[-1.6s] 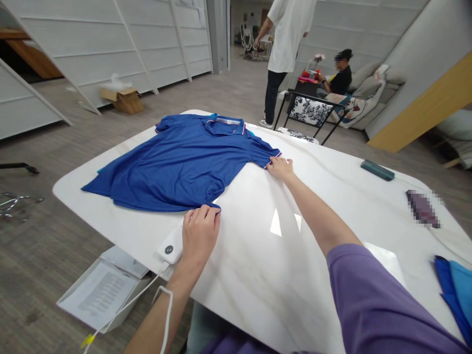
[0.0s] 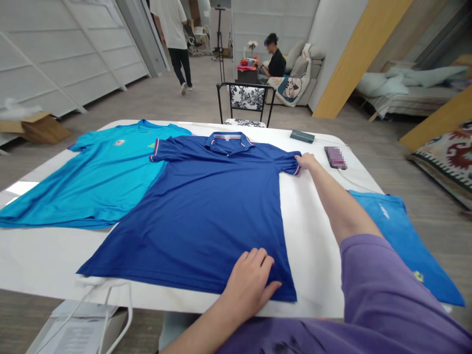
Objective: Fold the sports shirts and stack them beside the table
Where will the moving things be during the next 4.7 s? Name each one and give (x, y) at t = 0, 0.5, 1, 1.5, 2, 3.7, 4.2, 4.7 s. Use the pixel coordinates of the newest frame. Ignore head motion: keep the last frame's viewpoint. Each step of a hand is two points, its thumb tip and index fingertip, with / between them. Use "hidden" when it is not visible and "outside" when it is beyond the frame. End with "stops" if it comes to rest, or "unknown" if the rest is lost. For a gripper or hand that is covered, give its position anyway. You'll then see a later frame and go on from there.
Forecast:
navy blue polo shirt: (215, 208) (228, 206) (239, 206) (231, 213) (237, 217) (226, 216) (220, 212) (246, 217)
left hand: (280, 285)/(275, 266) (283, 286)/(281, 244) (189, 249)/(187, 240) (153, 285)/(151, 282) (211, 195)/(208, 185) unknown

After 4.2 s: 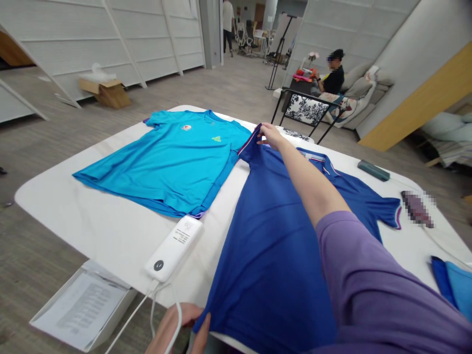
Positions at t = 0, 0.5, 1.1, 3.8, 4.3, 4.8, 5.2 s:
navy blue polo shirt: (284, 236) (311, 251) (331, 260) (331, 268) (333, 264) (302, 250) (299, 245)
right hand: (255, 128)/(258, 129) (321, 150)/(323, 155) (326, 173)/(328, 172) (398, 199)/(397, 194) (383, 172)/(379, 166) (307, 164)/(306, 157) (313, 172)/(312, 169)

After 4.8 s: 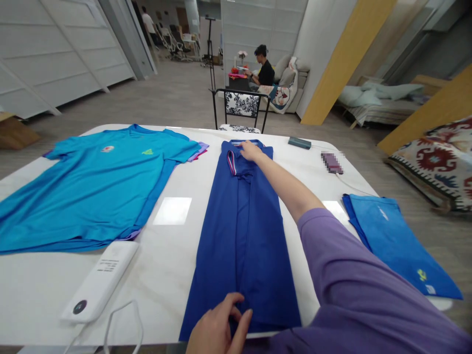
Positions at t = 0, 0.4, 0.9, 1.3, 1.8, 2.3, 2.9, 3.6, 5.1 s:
navy blue polo shirt: (243, 228) (244, 226) (245, 226) (243, 225) (243, 224) (243, 224) (254, 319) (246, 212) outside
left hand: (244, 314)/(247, 301) (242, 292)/(243, 299) (246, 319)/(245, 298) (255, 314)/(248, 298) (209, 330)/(209, 290) (184, 341)/(203, 332) outside (218, 169)/(214, 169) outside
right hand: (239, 152)/(238, 146) (249, 158)/(249, 156) (237, 158)/(238, 154) (235, 149)/(236, 146) (235, 186)/(234, 178) (296, 331)/(281, 313) outside (270, 167)/(268, 165) outside

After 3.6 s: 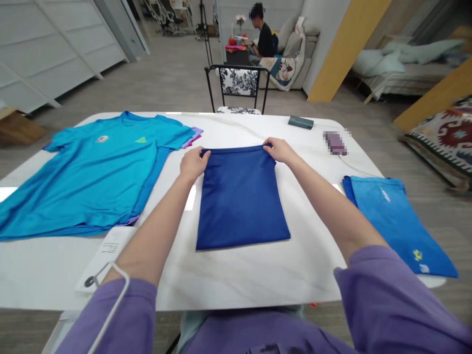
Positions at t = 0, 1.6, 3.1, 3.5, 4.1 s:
navy blue polo shirt: (241, 197) outside (387, 216) stops
turquoise sports T-shirt: (92, 175) (92, 175) (80, 180) stops
left hand: (209, 153)/(206, 154) outside (126, 219)/(124, 212) (125, 220)/(119, 215) (123, 216)/(123, 215)
right hand: (265, 149)/(263, 148) outside unknown

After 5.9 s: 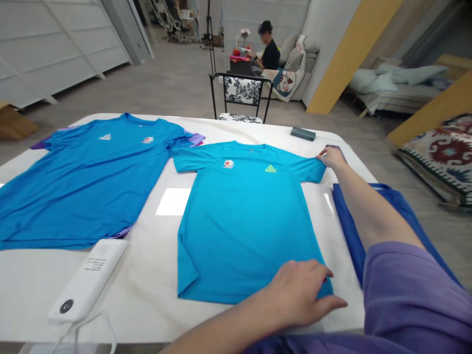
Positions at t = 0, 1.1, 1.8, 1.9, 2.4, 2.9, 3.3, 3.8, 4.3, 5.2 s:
turquoise sports T-shirt: (249, 214) (249, 223) (249, 223) (245, 232) (237, 232) (257, 225) (277, 227) (277, 227) (263, 224) (260, 220)
left hand: (348, 306)/(332, 281) (203, 295)/(199, 265) (166, 299)/(159, 297) (162, 298)/(161, 300) (165, 291)/(169, 279) (202, 305)/(214, 294) (227, 326)/(246, 320) (229, 298)/(223, 284) (211, 291)/(211, 297) (225, 288)/(231, 261)
right hand: (318, 156)/(322, 155) (290, 269)/(295, 233) (228, 232)/(229, 218) (189, 194)/(198, 191) (175, 157)/(181, 154) (234, 138)/(240, 145) (279, 159)/(279, 164) (276, 162)/(281, 158) (238, 145)/(242, 147) (230, 147)/(230, 140)

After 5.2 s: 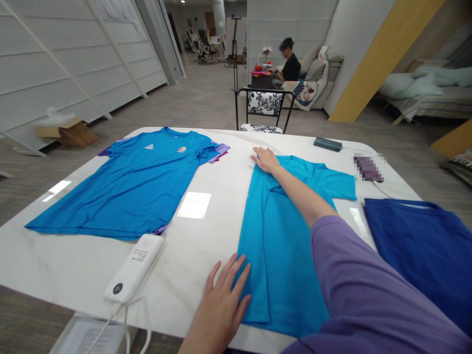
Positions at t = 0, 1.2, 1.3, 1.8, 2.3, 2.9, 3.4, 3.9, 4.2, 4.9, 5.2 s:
turquoise sports T-shirt: (284, 231) (299, 248) (291, 243) (291, 243) (291, 243) (291, 243) (291, 243) (291, 243) (289, 247) (288, 253) (267, 242)
left hand: (249, 296)/(256, 270) (257, 329)/(256, 328) (253, 315)/(257, 303) (256, 320)/(261, 288) (255, 318)/(262, 285) (253, 316)/(268, 288) (253, 317)/(269, 287) outside/(320, 331) outside (332, 352)/(340, 335) (260, 329)/(260, 302)
right hand: (253, 158)/(253, 150) (276, 209)/(270, 206) (272, 210)/(266, 199) (286, 177)/(293, 171) (297, 169)/(299, 163) (251, 162)/(257, 156) (257, 155)/(260, 149) (350, 182)/(355, 181) (348, 183)/(352, 182) (335, 159)/(333, 153) (273, 151)/(268, 144)

